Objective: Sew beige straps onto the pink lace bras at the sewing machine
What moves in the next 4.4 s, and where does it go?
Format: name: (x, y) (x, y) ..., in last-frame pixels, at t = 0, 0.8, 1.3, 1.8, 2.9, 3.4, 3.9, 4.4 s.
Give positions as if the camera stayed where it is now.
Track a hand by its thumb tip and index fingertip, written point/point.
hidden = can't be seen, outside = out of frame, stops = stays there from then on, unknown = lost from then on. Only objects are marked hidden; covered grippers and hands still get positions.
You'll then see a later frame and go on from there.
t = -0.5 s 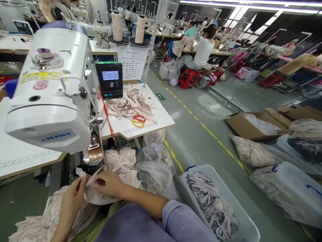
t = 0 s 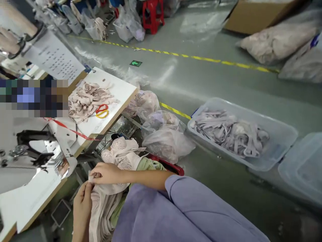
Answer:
pink lace bra piece: (103, 188) (112, 181) (92, 187) (83, 199) (81, 200) (80, 197) (86, 190) (77, 189)
red and yellow scissors: (101, 112) (101, 112) (103, 124) (105, 177) (107, 178) (116, 170) (98, 125) (102, 125)
left hand: (89, 183)/(92, 182) (91, 180)/(94, 190) (74, 189)/(84, 190) (71, 191)/(82, 190) (70, 192)/(79, 194) (68, 192)/(77, 193) (68, 194)/(76, 189) (63, 184)/(72, 192)
right hand: (90, 183)/(89, 177) (100, 163)/(98, 165) (100, 128)/(99, 124) (98, 186)/(93, 178) (96, 189)/(89, 183) (101, 180)/(100, 174) (86, 143)/(86, 138) (71, 173)/(79, 174)

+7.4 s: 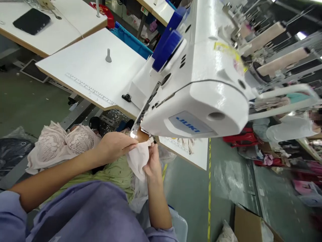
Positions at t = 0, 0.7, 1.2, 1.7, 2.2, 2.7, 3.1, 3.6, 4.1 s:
pink lace bra piece: (139, 157) (132, 172) hidden hidden hidden hidden hidden hidden hidden
pink lace bra piece: hidden hidden hidden (138, 176) (130, 181) (126, 171) (132, 186) (126, 181) (129, 186)
beige strap: hidden hidden hidden hidden hidden (206, 133) (133, 176) (155, 162) (141, 160)
left hand: (135, 143)/(135, 143) (127, 160)/(124, 164) unknown
right hand: (153, 142)/(144, 138) (127, 187)/(122, 187) (134, 166)/(138, 157) (143, 175)/(142, 179) (173, 144)/(176, 141) (208, 138)/(204, 133) (138, 177)/(132, 172) (185, 148)/(177, 150) (150, 155)/(147, 156)

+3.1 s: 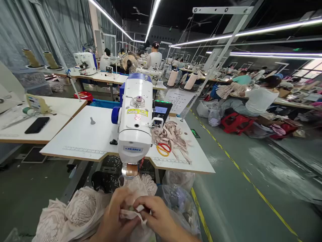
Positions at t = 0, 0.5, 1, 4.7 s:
pink lace bra piece: (136, 225) (131, 225) (137, 230) (138, 183)
beige strap: (134, 214) (152, 190) (141, 195) (133, 170)
left hand: (135, 217)/(134, 203) (137, 217)/(125, 224) (141, 201)/(136, 213) (128, 178)/(131, 175)
right hand: (140, 213)/(132, 209) (170, 164)/(169, 170) (146, 185)/(146, 189) (136, 155)/(136, 155)

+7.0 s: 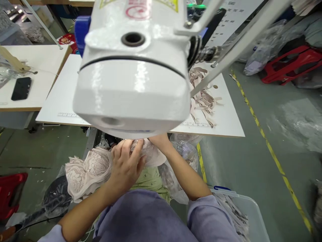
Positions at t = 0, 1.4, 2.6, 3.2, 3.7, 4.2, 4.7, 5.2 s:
pink lace bra piece: (147, 152) (137, 156) (131, 177) (136, 178) (136, 171) (121, 161) (117, 161) (122, 161)
beige strap: hidden (135, 143) (68, 147) (132, 169) (143, 153) (135, 173) (139, 164) (134, 165)
left hand: (142, 155)/(141, 140) (132, 151)/(124, 147) (22, 127)/(29, 135) (132, 171)/(128, 181) (140, 178)/(140, 177) (132, 171)/(131, 184) (125, 165)/(130, 159) (131, 166)/(133, 165)
right hand: (143, 121)/(142, 121) (140, 142)/(146, 136) (156, 173)/(155, 174) (133, 171)/(133, 165) (145, 156)/(145, 157) (137, 173)/(139, 164) (150, 165)/(149, 165) (136, 168)/(133, 166)

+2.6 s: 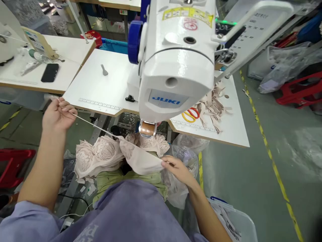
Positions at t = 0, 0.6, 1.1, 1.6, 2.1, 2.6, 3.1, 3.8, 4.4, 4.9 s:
pink lace bra piece: (141, 159) (146, 160) (144, 156) (133, 145) (130, 144) (134, 144) (136, 145) (139, 145) (144, 145) (145, 146)
beige strap: (91, 124) (143, 152) (152, 142) (144, 157) (149, 150) (144, 149) (147, 156) (153, 158) (155, 155) (155, 152)
left hand: (61, 99)/(66, 106) (143, 152)/(138, 160) (149, 161)/(147, 162) (141, 154)/(139, 166) (137, 147)/(140, 145) (142, 149)/(143, 150) (143, 155)/(141, 161) (146, 154)/(139, 159) (148, 155)/(144, 159) (150, 151)/(142, 157)
right hand: (162, 162)/(160, 163) (144, 153)/(143, 150) (155, 144)/(154, 146) (146, 156)/(148, 150) (158, 152)/(156, 153) (146, 151)/(143, 150) (149, 156)/(147, 158) (150, 157)/(148, 158) (155, 158)/(157, 155) (151, 154)/(152, 156)

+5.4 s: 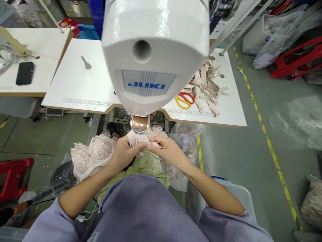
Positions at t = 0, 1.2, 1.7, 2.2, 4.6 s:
pink lace bra piece: (137, 140) (125, 124) (126, 125) (126, 124) (122, 126)
beige strap: (151, 145) (146, 125) (145, 124) (144, 125) hidden
left hand: (146, 143)/(141, 148) (132, 139)/(141, 126) (136, 140)/(143, 124) (130, 139)/(141, 128) (139, 135)/(138, 120)
right hand: (147, 147)/(147, 148) (146, 123)/(143, 122) (145, 123)/(143, 124) (152, 126)/(144, 127) (145, 106)/(143, 107)

